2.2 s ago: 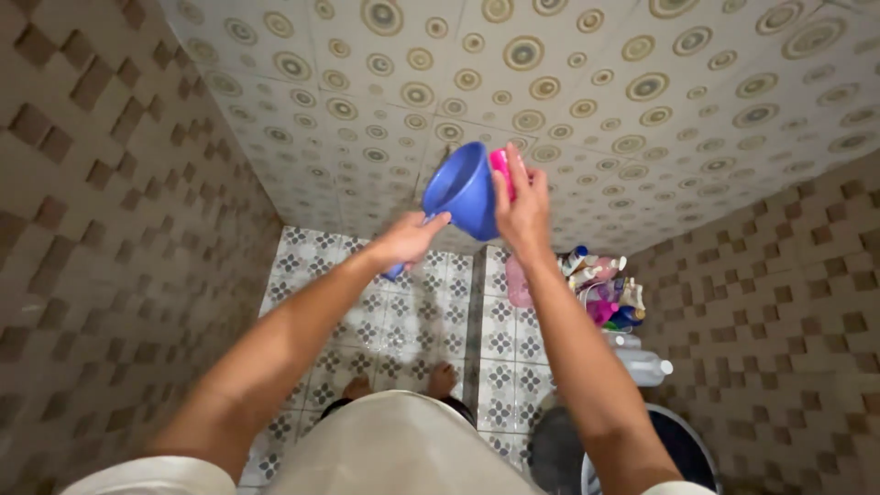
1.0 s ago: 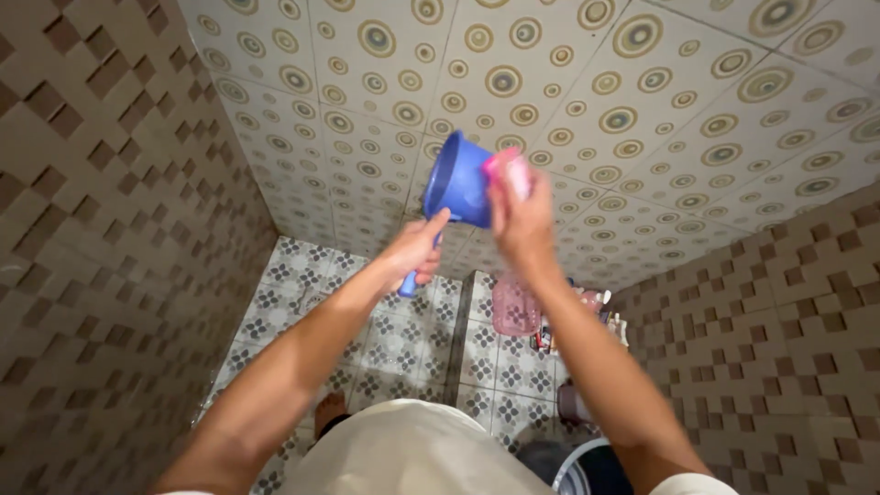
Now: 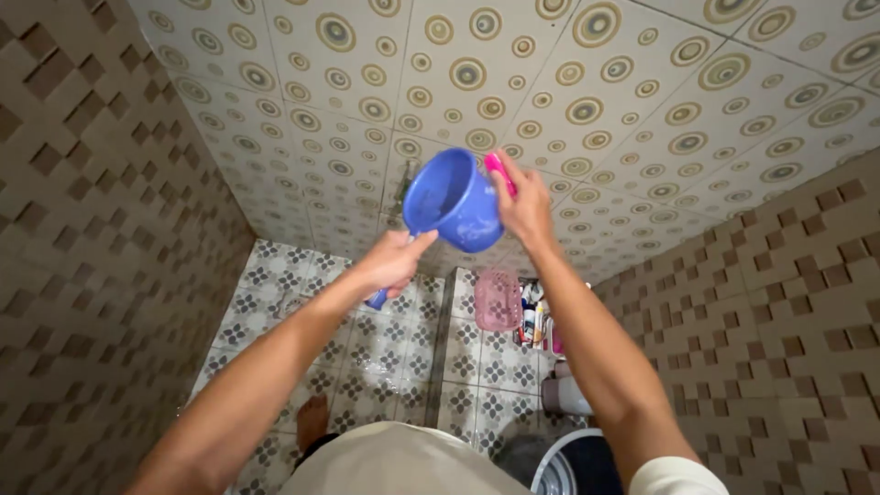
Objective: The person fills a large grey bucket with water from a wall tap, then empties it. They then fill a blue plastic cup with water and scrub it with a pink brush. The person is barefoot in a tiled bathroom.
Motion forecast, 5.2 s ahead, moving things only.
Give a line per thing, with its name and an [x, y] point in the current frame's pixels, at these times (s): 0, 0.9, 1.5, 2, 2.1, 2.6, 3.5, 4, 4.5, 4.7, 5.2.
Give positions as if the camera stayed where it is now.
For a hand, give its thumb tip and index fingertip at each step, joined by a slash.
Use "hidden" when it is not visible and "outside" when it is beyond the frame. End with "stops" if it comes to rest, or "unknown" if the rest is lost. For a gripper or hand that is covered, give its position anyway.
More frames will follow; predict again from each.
blue plastic dipper cup with handle: [452, 201] [430, 167] [436, 159] [412, 158] [414, 148] [402, 148] [396, 155] [392, 165] [387, 175] [389, 183] [377, 197]
pink scrub brush: [499, 173] [490, 148] [419, 200] [444, 153] [431, 186] [441, 138] [432, 141] [423, 154] [413, 149] [443, 151] [418, 171]
left hand: [436, 231]/[418, 259] [416, 205]/[405, 238] [403, 198]/[403, 229] [398, 193]/[396, 230] [386, 186]/[387, 224] [384, 190]/[376, 229] [389, 201]/[380, 235] [389, 209]/[382, 241] [384, 217]/[377, 248] [372, 221]/[366, 255] [356, 235]/[353, 269]
right hand: [493, 176]/[499, 153] [471, 165]/[479, 139] [403, 213]/[408, 182] [426, 171]/[428, 143] [420, 198]/[419, 173] [422, 158]/[425, 131] [419, 152]/[424, 113] [412, 162]/[415, 125] [402, 162]/[408, 123] [428, 161]/[433, 128] [398, 186]/[402, 151]

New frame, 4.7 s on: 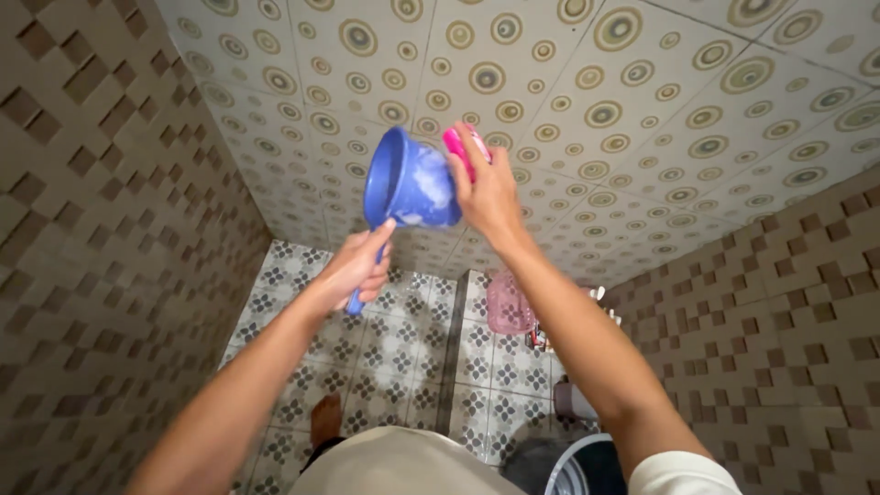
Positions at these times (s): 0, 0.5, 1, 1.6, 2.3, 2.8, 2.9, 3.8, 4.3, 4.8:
blue plastic dipper cup with handle: [411, 182] [398, 195] [414, 201] [425, 181] [409, 192] [416, 219] [422, 222] [408, 204] [409, 200] [408, 212]
pink scrub brush: [465, 150] [440, 169] [490, 161] [486, 187] [471, 166] [439, 185] [453, 180] [440, 171] [443, 165] [441, 185]
left hand: [394, 219]/[388, 252] [378, 233]/[375, 266] [381, 245]/[370, 280] [434, 225]/[413, 201] [404, 149]/[404, 176] [396, 157]/[405, 204] [397, 159]/[407, 204] [369, 151]/[403, 192] [374, 147]/[406, 193] [399, 164]/[387, 191]
right hand: [449, 160]/[455, 127] [420, 185]/[425, 150] [472, 160]/[492, 138] [481, 175]/[487, 164] [463, 173]/[474, 136] [431, 191]/[434, 162] [444, 185]/[449, 161] [427, 187]/[429, 155] [427, 181]/[431, 150] [431, 198]/[435, 172]

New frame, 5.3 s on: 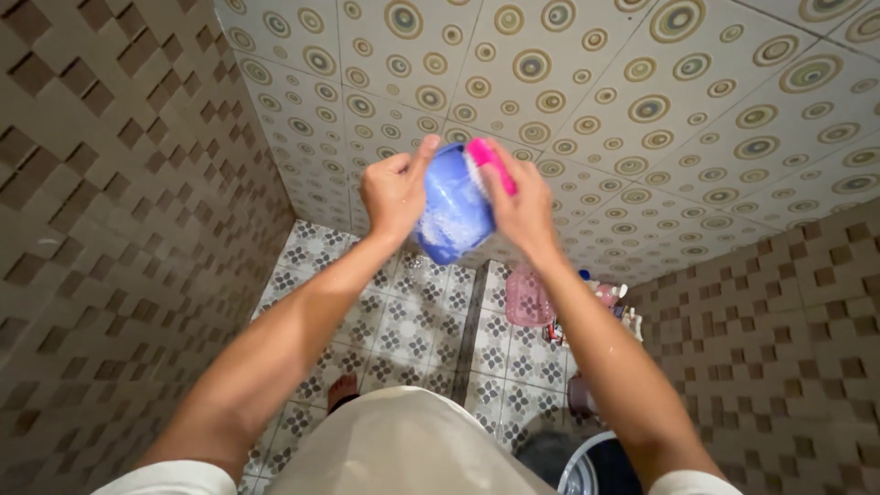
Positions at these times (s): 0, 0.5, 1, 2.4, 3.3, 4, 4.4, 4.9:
blue plastic dipper cup with handle: [452, 205] [439, 219] [432, 228] [443, 204] [436, 197] [424, 194] stops
pink scrub brush: [488, 168] [465, 170] [448, 176] [493, 178] [479, 200] [450, 169] [453, 159] [465, 159]
left hand: [436, 142]/[418, 189] [434, 138]/[413, 193] [413, 135]/[416, 192] [381, 127]/[401, 181] [397, 147]/[410, 182] [393, 142]/[410, 178] [381, 154]/[402, 185] [383, 151]/[398, 184]
right hand: [481, 174]/[485, 147] [459, 177]/[467, 144] [436, 190]/[445, 158] [493, 190]/[504, 154] [459, 210]/[472, 175] [432, 186]/[443, 152] [430, 175]/[438, 137] [447, 174]/[454, 139]

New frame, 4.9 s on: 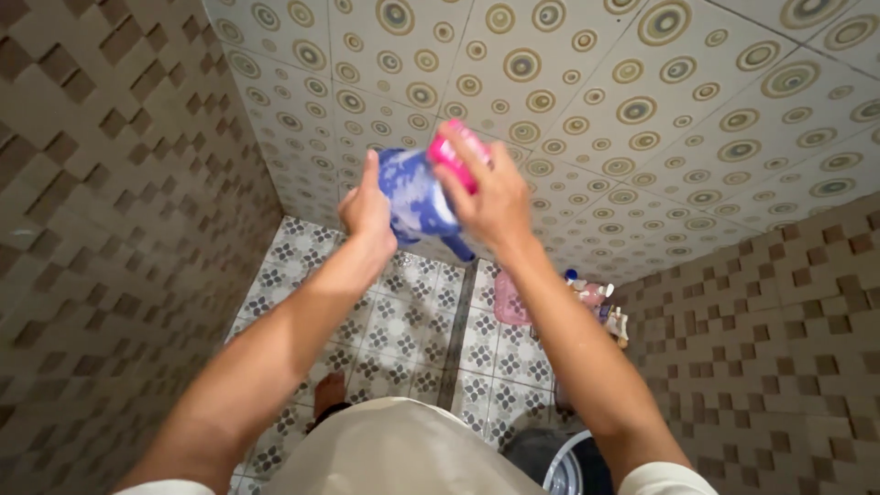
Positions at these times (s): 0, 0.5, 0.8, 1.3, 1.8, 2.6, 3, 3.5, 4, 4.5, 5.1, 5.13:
blue plastic dipper cup with handle: [417, 195] [455, 191] [472, 193] [448, 228] [436, 211] [439, 197] [444, 198] [468, 213] [469, 197] [492, 236] [477, 242] [478, 241]
pink scrub brush: [459, 155] [531, 174] [543, 188] [503, 203] [484, 188] [489, 167] [489, 153] [498, 140] [549, 183] [559, 176] [515, 213] [519, 213]
left hand: [377, 146]/[392, 179] [452, 189]/[447, 181] [469, 241]/[470, 218] [470, 214]/[459, 210] [463, 234]/[458, 226] [473, 239]/[456, 231] [474, 246]/[464, 238] [473, 223]/[461, 220] [469, 184]/[449, 200] [461, 257]/[487, 228] [479, 204]/[461, 227] [479, 202]/[459, 226]
right hand: [441, 170]/[448, 135] [491, 186]/[553, 139] [510, 202]/[555, 160] [478, 223]/[501, 173] [474, 192]/[487, 172] [480, 165]/[489, 144] [481, 146]/[484, 133] [490, 152]/[497, 108] [530, 191]/[536, 181] [526, 180]/[547, 166] [499, 222]/[504, 191] [502, 223]/[507, 193]

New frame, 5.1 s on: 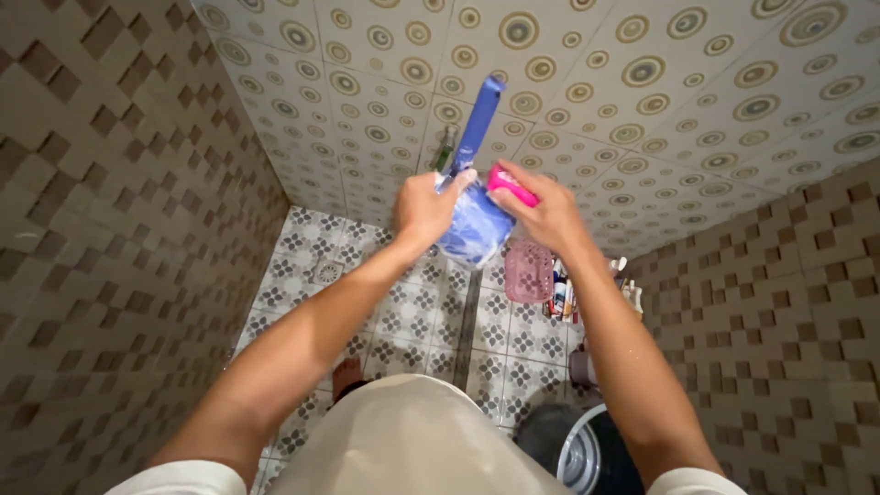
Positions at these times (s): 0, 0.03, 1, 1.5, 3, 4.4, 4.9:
blue plastic dipper cup with handle: [473, 219] [474, 218] [468, 250] [473, 237] [449, 217] [477, 192] [491, 190]
pink scrub brush: [512, 187] [516, 186] [486, 193] [523, 83] [537, 168] [501, 217] [478, 196]
left hand: [473, 179]/[455, 204] [473, 177]/[454, 204] [456, 158]/[453, 207] [452, 153]/[444, 183] [426, 148]/[433, 158] [458, 248]/[446, 242] [462, 265]/[456, 267]
right hand: [495, 197]/[499, 165] [499, 198]/[502, 166] [471, 208]/[474, 167] [490, 107]/[505, 60] [490, 210]/[519, 146] [487, 241]/[490, 202] [483, 182]/[470, 185]

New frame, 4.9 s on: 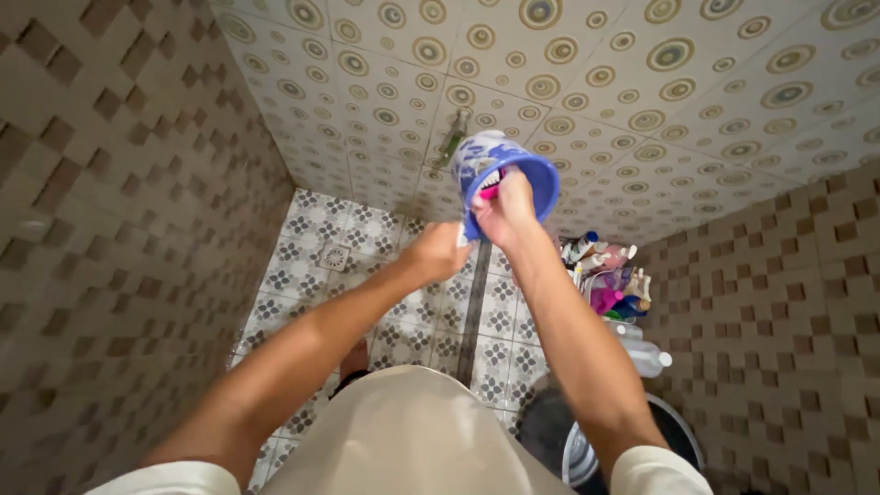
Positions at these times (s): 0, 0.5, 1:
pink scrub brush: [490, 184] [468, 202] [474, 181]
left hand: [472, 256]/[466, 257] [463, 243]/[447, 243] [473, 243]/[458, 246]
right hand: [495, 170]/[482, 173] [460, 204]/[461, 203] [476, 162]/[466, 173]

